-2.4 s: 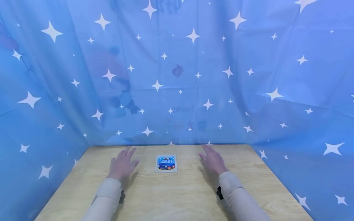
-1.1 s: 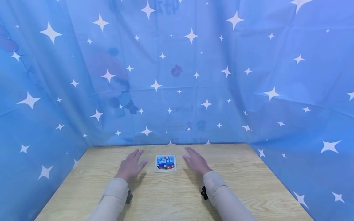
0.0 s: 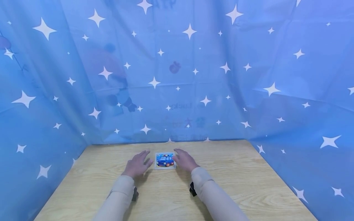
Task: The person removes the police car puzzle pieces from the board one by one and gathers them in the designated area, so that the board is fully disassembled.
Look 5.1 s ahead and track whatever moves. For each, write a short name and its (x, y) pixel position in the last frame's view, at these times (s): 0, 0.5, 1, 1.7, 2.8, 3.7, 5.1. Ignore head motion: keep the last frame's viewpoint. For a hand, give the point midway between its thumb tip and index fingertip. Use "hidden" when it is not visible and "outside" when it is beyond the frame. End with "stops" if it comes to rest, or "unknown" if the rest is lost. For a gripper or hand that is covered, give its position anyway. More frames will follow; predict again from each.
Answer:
left hand: (155, 156) (157, 156) (160, 158) stops

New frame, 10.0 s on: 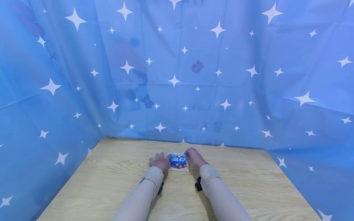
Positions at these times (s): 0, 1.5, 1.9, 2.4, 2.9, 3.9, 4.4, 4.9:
light blue corner puzzle piece: (185, 156) (191, 157) (194, 157) (197, 157) (201, 157) (205, 158) (209, 158) (212, 159)
right hand: (190, 157) (198, 156) (200, 157) (203, 157) (207, 156) (212, 158) (215, 158) (218, 158)

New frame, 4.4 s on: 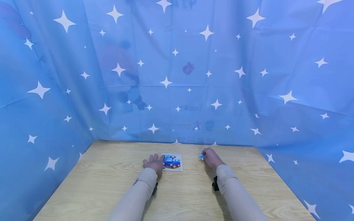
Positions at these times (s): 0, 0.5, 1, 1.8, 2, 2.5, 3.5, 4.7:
light blue corner puzzle piece: (202, 157) (205, 158) (209, 158) (214, 158) (216, 158) stops
right hand: (208, 156) (211, 157) (214, 157) (220, 157) (221, 157) stops

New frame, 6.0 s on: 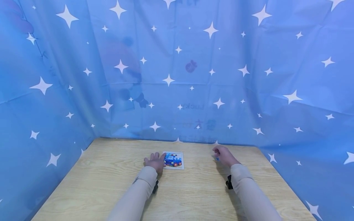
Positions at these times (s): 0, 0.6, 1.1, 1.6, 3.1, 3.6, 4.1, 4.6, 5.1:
right hand: (218, 153) (214, 153) (212, 152) (209, 152) (201, 152) (199, 152) (195, 153) (190, 155) (185, 160)

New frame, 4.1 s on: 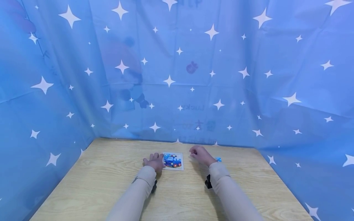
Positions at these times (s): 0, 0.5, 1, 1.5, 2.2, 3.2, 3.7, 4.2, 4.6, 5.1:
right hand: (195, 154) (190, 156) (184, 161) stops

